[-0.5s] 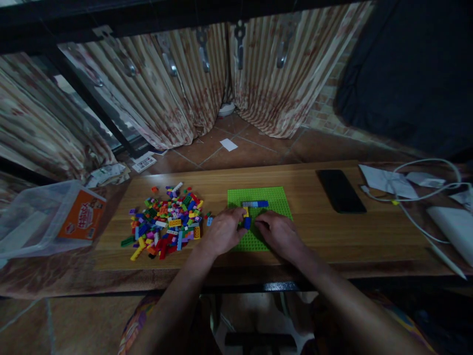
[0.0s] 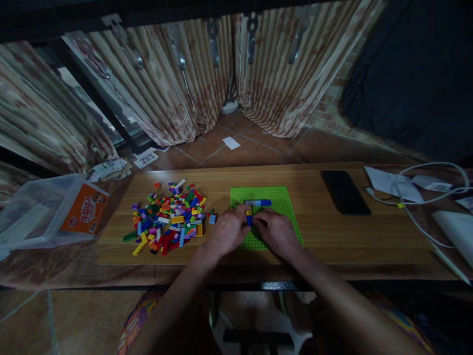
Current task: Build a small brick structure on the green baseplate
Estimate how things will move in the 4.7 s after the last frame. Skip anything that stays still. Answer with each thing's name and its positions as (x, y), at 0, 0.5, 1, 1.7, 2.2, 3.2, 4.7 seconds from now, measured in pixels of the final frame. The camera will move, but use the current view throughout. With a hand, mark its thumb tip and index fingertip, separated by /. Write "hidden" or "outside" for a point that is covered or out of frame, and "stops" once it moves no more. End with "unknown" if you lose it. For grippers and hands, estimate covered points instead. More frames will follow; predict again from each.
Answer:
left hand: (246, 228)/(250, 213) (242, 219)/(246, 213) (246, 219)/(248, 227) (244, 219)/(248, 225) (243, 220)/(249, 224) (252, 220)/(247, 227) (160, 206)/(165, 200)
right hand: (256, 220)/(252, 223) (256, 218)/(254, 222) (255, 218)/(251, 222) (255, 218)/(251, 222) (255, 219)/(250, 221) (263, 210)/(262, 219) (250, 226)/(251, 224)

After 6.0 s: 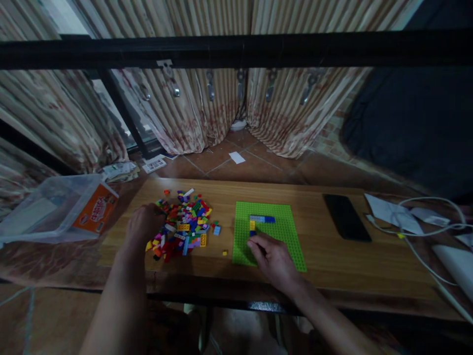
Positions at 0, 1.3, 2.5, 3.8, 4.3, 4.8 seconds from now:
left hand: (163, 217)/(161, 215) (245, 231)/(248, 230) (256, 236)/(249, 236) (275, 271)/(268, 241) (273, 266)/(265, 240) (282, 272)/(269, 240)
right hand: (250, 244)/(247, 251) (269, 241)/(263, 234) (266, 243)/(260, 239) (282, 229)/(273, 227) (261, 247)/(252, 244) (263, 248)/(254, 243)

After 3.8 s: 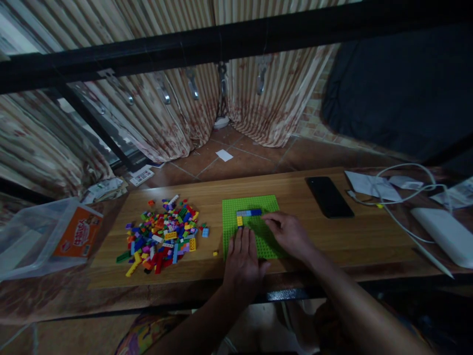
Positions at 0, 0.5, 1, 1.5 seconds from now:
right hand: (266, 220)/(259, 220) (248, 242)/(240, 240) (251, 242)/(242, 239) (256, 234)/(246, 232)

